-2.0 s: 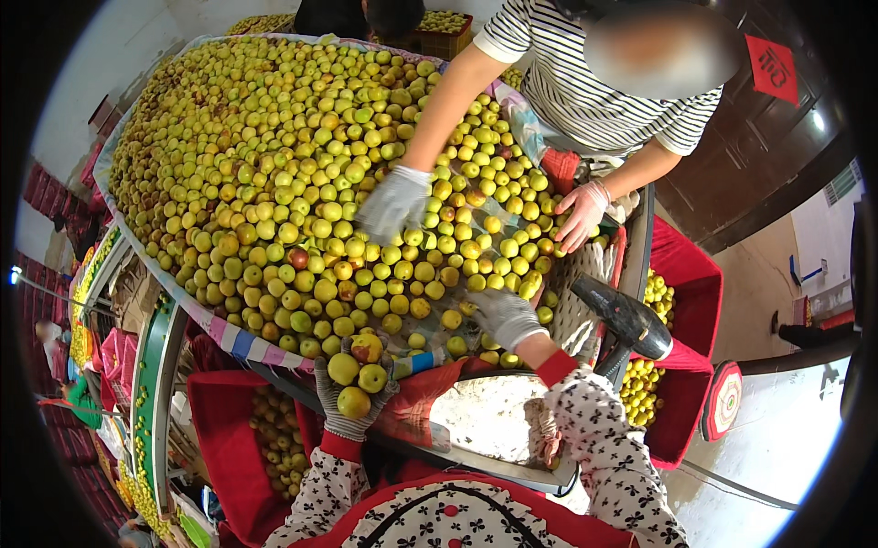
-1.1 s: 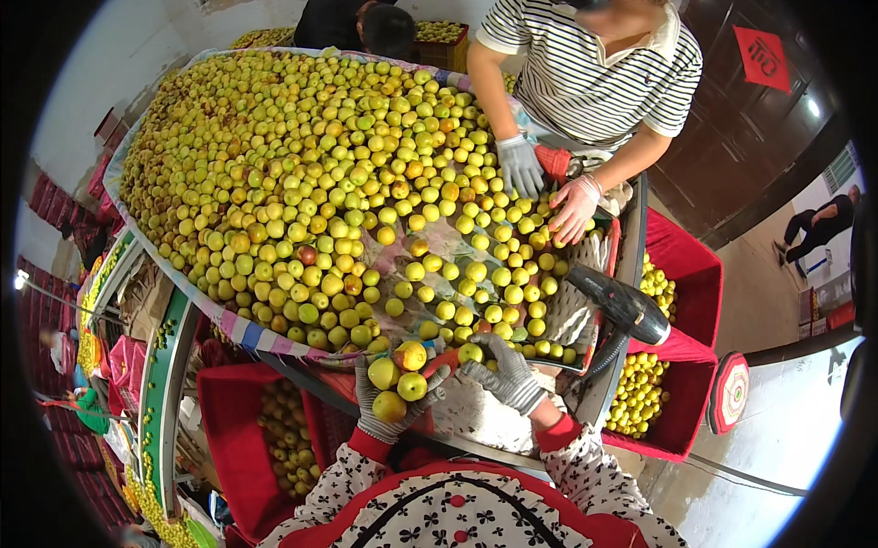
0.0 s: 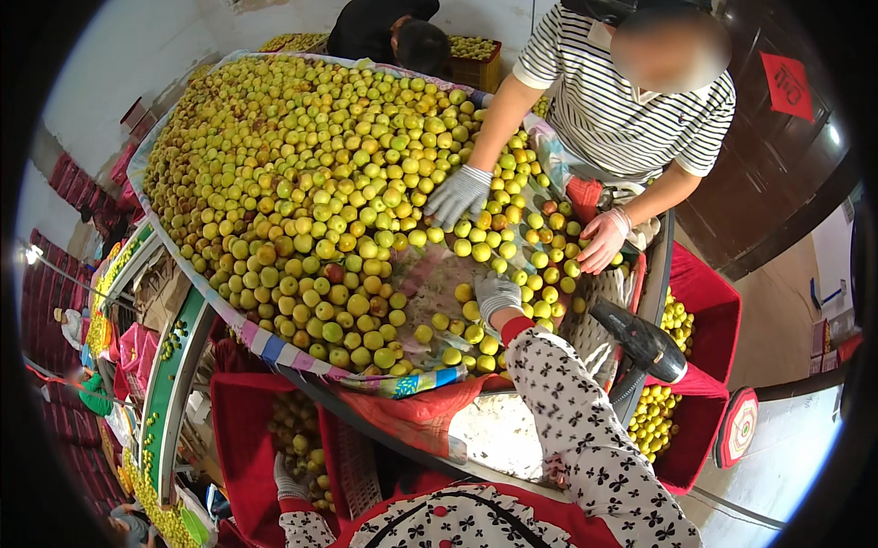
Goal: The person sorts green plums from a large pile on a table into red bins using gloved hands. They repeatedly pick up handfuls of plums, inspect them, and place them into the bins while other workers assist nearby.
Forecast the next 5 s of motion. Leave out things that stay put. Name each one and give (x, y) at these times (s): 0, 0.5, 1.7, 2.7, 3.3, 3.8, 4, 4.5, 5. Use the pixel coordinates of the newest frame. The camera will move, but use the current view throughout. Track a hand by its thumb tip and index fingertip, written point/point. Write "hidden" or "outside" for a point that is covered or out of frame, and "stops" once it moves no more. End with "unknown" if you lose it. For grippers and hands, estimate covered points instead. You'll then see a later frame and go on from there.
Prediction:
yellow-green plum: hidden hidden hidden hidden hidden (405, 301) (396, 318) (492, 310) hidden
left hand: (271, 450)/(283, 447) (353, 340)/(347, 313) (454, 349)/(456, 319) (613, 396)/(624, 355) (442, 301)/(449, 280) (421, 310)/(409, 290) (414, 325)/(402, 307) (504, 316)/(492, 305) (415, 371)/(410, 355)
right hand: (483, 290)/(483, 283) (596, 410)/(605, 389) (515, 360)/(514, 354) (502, 372)/(505, 364) (506, 369)/(511, 361) (520, 356)/(521, 353) (533, 348)/(529, 345) (565, 348)/(559, 344) (551, 366)/(551, 340)

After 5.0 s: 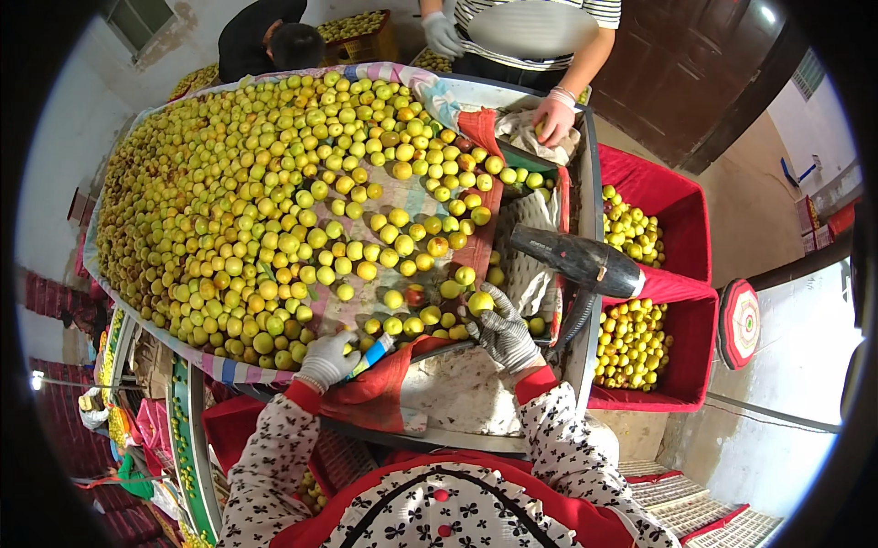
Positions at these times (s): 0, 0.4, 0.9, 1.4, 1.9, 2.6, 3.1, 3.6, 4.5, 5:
left hand: (361, 354)/(354, 340) (431, 312)/(423, 296) (365, 267)/(354, 245) (436, 285)/(430, 260) (354, 132)/(339, 114) (419, 118)/(414, 111) (431, 134)/(431, 120) (397, 134)/(394, 124) (429, 166)/(429, 157) (470, 278)/(478, 261)
right hand: (486, 314)/(482, 287) (473, 314)/(477, 287) (505, 329)/(503, 311) (451, 285)/(436, 278) (478, 332)/(487, 313) (476, 334)/(483, 316) (472, 331)/(480, 313) (473, 330)/(481, 312) (471, 329)/(480, 310) (482, 297)/(472, 297)

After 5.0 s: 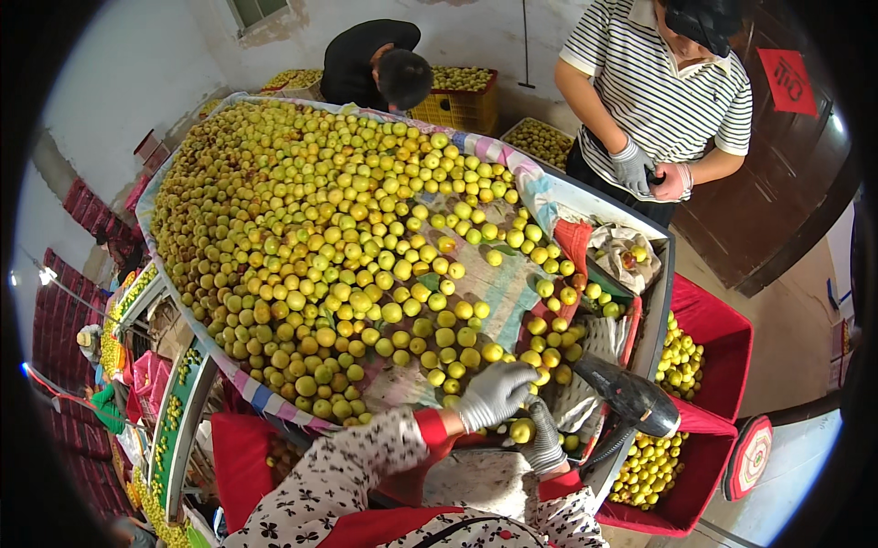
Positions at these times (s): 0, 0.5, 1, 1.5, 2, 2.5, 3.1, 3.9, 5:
large yellow plum: (521, 430) (518, 422) (511, 424) (504, 425) (507, 419) (510, 413) (508, 412) (396, 443) hidden
left hand: (529, 390)/(541, 375) (454, 318)/(450, 291) (409, 239)/(411, 225) (415, 252)/(400, 248) (556, 396)/(565, 379) (536, 377)/(552, 357) (468, 308)/(468, 293) (348, 442)/(394, 429) (272, 303)/(260, 287)
right hand: (534, 407)/(523, 403) (508, 430)/(530, 407) (497, 434)/(521, 409) (492, 434)/(518, 409) (493, 428)/(518, 403) (499, 420)/(527, 397) (496, 421)/(520, 398) (392, 461)/(392, 430) (514, 352)/(528, 329)

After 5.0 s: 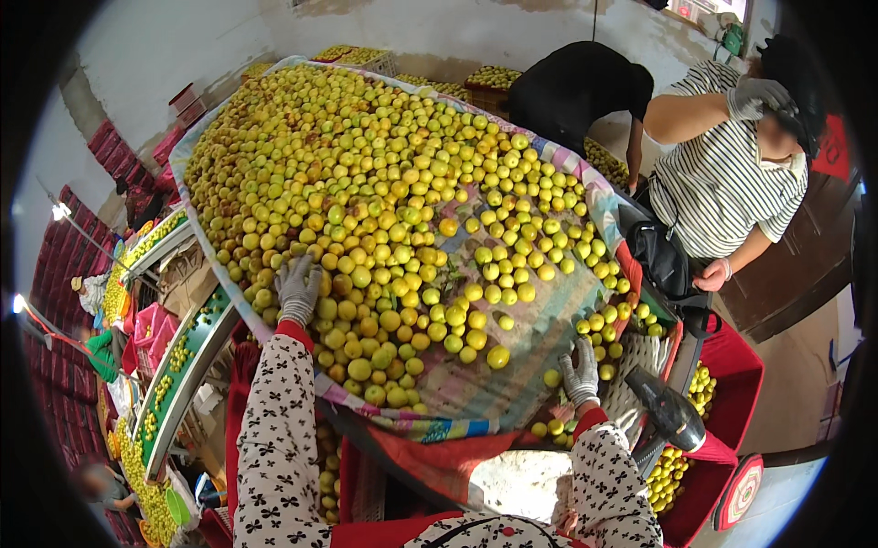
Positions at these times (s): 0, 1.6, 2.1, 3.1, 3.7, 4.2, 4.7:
large yellow-green plum: hidden hidden (554, 428) (566, 401) (553, 426) (565, 437) (566, 437)
left hand: (317, 272)/(305, 254) (513, 399)/(527, 385) (513, 402)/(517, 367) (485, 401)/(496, 371) (558, 385)/(565, 355) (552, 312)/(545, 293) (441, 244)/(439, 219)
right hand: (560, 355)/(576, 335) (538, 360)/(534, 340) (564, 404)/(553, 387) (557, 406)/(576, 390) (574, 397)/(549, 388) (601, 411)/(561, 403) (600, 411)/(566, 402)

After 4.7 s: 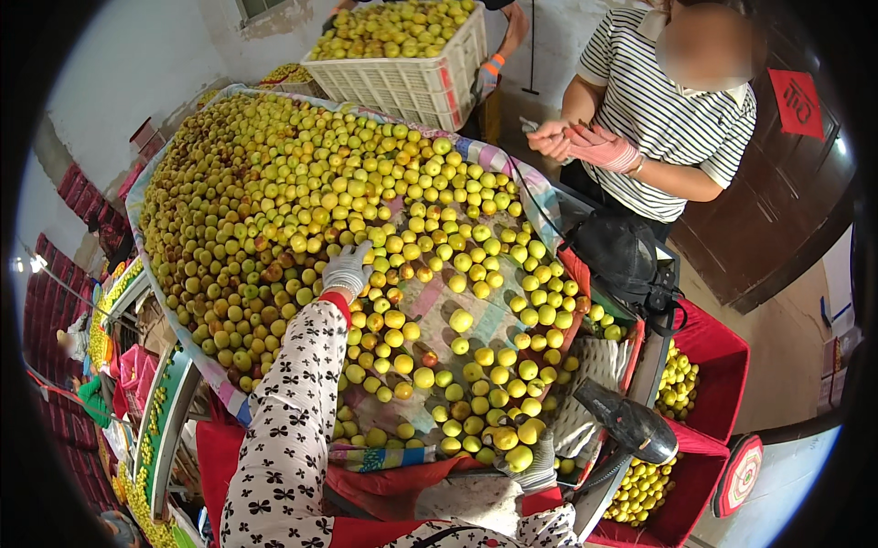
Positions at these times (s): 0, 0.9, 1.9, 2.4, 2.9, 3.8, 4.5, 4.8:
large yellow-green plum: (519, 458) (515, 455) (503, 404) hidden hidden hidden hidden hidden
handful of large yellow plums: hidden hidden (450, 404) (309, 457) (277, 492) hidden hidden hidden
left hand: (370, 267)/(367, 242) (486, 355)/(489, 325) (422, 373)/(462, 375) (273, 456)/(308, 424) (256, 481)/(273, 476) (494, 341)/(498, 306) (548, 307)/(546, 286) (531, 344)/(533, 327)
right hand: (553, 429)/(517, 420) (542, 417)/(514, 413) (484, 411)/(499, 388) (332, 457)/(322, 414) (511, 336)/(527, 307) (484, 417)/(496, 393) stops

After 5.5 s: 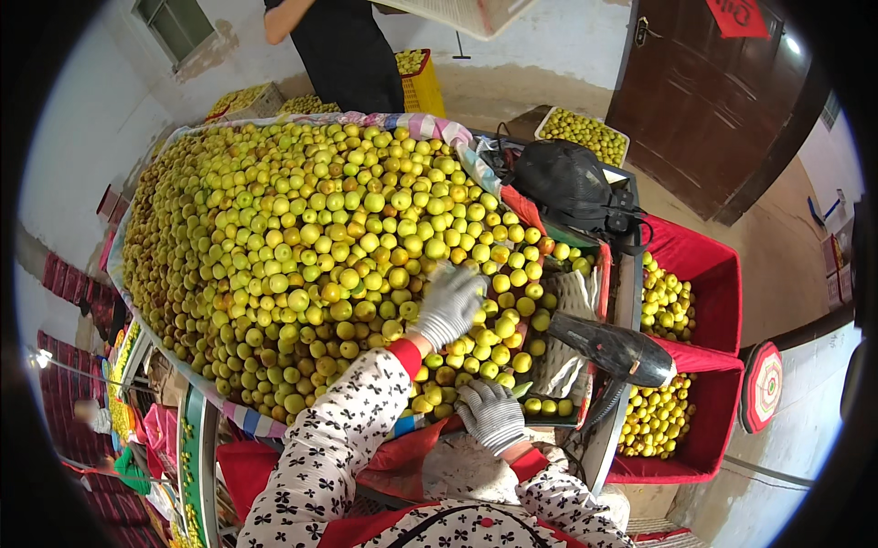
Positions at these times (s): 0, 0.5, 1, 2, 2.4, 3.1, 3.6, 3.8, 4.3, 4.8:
orange-yellow plum: hidden hidden hidden hidden hidden hidden (485, 390) (497, 376) (474, 398) (494, 378)
left hand: (475, 299)/(478, 277) (482, 253)/(472, 226) (507, 325)/(508, 290) (400, 271)/(393, 253) (395, 331)/(388, 315) (425, 375)/(429, 357) (440, 318)/(432, 285) (450, 313)/(442, 288) (422, 249)/(420, 237) (452, 310)/(451, 300)
right hand: (462, 405)/(466, 387) (460, 406)/(465, 393) (461, 404)/(467, 392) (416, 405)/(414, 372) (475, 388)/(482, 361) (461, 397)/(461, 377) (497, 358)/(483, 351) (489, 377)/(493, 361) (465, 407)/(483, 379) (483, 381)/(491, 361)

